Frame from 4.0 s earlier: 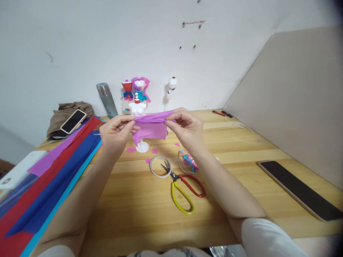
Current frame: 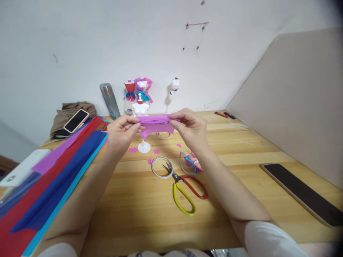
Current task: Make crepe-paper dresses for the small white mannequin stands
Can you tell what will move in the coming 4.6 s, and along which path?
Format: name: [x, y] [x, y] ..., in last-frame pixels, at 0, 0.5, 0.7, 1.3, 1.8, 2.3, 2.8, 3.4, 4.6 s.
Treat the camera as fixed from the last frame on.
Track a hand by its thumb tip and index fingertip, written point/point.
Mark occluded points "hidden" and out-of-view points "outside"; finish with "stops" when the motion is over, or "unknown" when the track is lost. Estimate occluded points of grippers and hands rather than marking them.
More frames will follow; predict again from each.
left hand: [142, 124]/[138, 123] [142, 124]/[137, 123] [142, 123]/[137, 123] [141, 123]/[139, 117] [141, 124]/[140, 121] [142, 124]/[140, 123] [144, 124]/[141, 123] [143, 123]/[140, 117] [142, 124]/[140, 123]

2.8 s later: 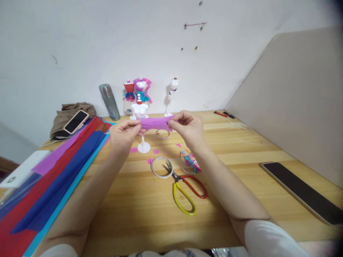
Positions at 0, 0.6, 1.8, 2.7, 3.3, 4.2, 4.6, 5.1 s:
right hand: [167, 122]/[171, 123] [167, 121]/[171, 121] [167, 121]/[168, 121] [166, 122]/[165, 117] [166, 121]/[166, 121] [166, 122]/[171, 122] [166, 121]/[171, 121] [166, 122]/[164, 116]

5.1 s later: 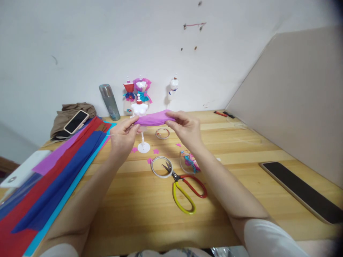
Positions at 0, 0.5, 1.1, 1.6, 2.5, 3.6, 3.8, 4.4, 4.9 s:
purple crepe paper piece: [152, 119] [153, 119] [155, 120] [154, 123] [154, 127] [155, 117] stops
left hand: [139, 124]/[139, 117] [139, 125]/[140, 122] [142, 124]/[140, 122] [142, 125]/[142, 121] [145, 132]/[144, 129] [136, 126]/[137, 123] stops
right hand: [166, 121]/[164, 116] [166, 121]/[164, 121] [165, 121]/[168, 121] [165, 122]/[165, 120] [166, 128]/[167, 126] [170, 121]/[172, 124] stops

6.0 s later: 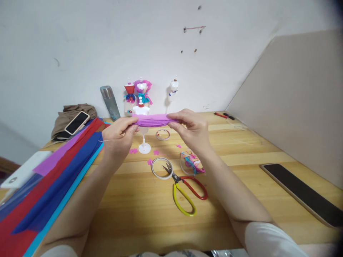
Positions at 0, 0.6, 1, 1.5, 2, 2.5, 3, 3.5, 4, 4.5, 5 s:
purple crepe paper piece: [153, 120] [152, 120] [152, 121] [153, 122] [152, 122] [155, 123] [155, 124] [153, 122] [157, 130] [157, 136] [158, 138]
left hand: [135, 125]/[139, 120] [137, 125]/[135, 120] [135, 124]/[139, 121] [134, 125]/[139, 122] [135, 124]/[138, 121] [138, 126]/[140, 123] [135, 126]/[137, 122] [134, 124]/[138, 120] [136, 129]/[142, 130] [142, 135]/[150, 135] [144, 134]/[151, 135]
right hand: [168, 122]/[165, 119] [167, 122]/[164, 120] [167, 123]/[164, 121] [168, 121]/[166, 123] [168, 122]/[167, 124] [168, 121]/[171, 124] [169, 122]/[170, 117] [169, 123]/[169, 128] [170, 131]/[169, 129] [163, 134]/[159, 128] [158, 135]/[157, 129]

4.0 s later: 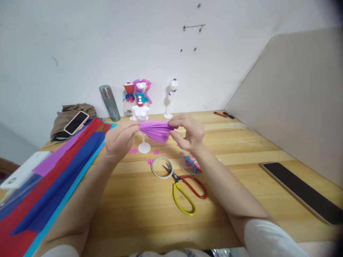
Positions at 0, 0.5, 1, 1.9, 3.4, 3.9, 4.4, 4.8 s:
purple crepe paper piece: [156, 130] [157, 136] [157, 138] [158, 132] [153, 141] [154, 144] [154, 143] [152, 140]
left hand: [135, 128]/[142, 130] [142, 134]/[150, 134] [143, 134]/[151, 135] [151, 136]/[146, 114] [159, 134]/[150, 142] [155, 133]/[151, 142] [152, 128]/[156, 131] [152, 131]/[157, 128]
right hand: [170, 130]/[169, 129] [162, 133]/[159, 128] [158, 135]/[156, 128] [155, 132]/[158, 136] [156, 135]/[150, 137] [157, 135]/[149, 136] [160, 130]/[154, 131] [153, 136]/[148, 138]

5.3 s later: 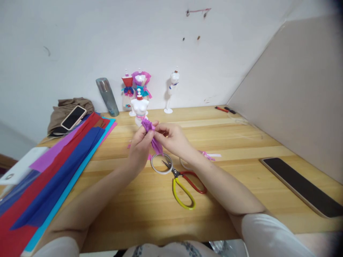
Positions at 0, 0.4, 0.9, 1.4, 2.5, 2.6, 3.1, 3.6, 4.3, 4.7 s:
purple crepe paper piece: [153, 138] [148, 137] [147, 136] [149, 137] [155, 130] [154, 130] [151, 130] [150, 130] [138, 121] [137, 120]
left hand: [154, 129]/[158, 124] [148, 125]/[152, 123] [145, 124]/[150, 123] [147, 123]/[152, 124] [159, 130]/[153, 130] [158, 130]/[151, 131] [155, 128]/[147, 130] [154, 127]/[148, 131] [138, 115]/[135, 125] [136, 115]/[134, 121]
right hand: [152, 132]/[151, 139] [150, 137]/[147, 136] [147, 138]/[148, 138] [147, 139]/[150, 138] [151, 133]/[156, 132] [151, 134]/[156, 132] [151, 140]/[152, 139] [151, 134]/[153, 134] [151, 131]/[157, 137] [151, 131]/[156, 135]

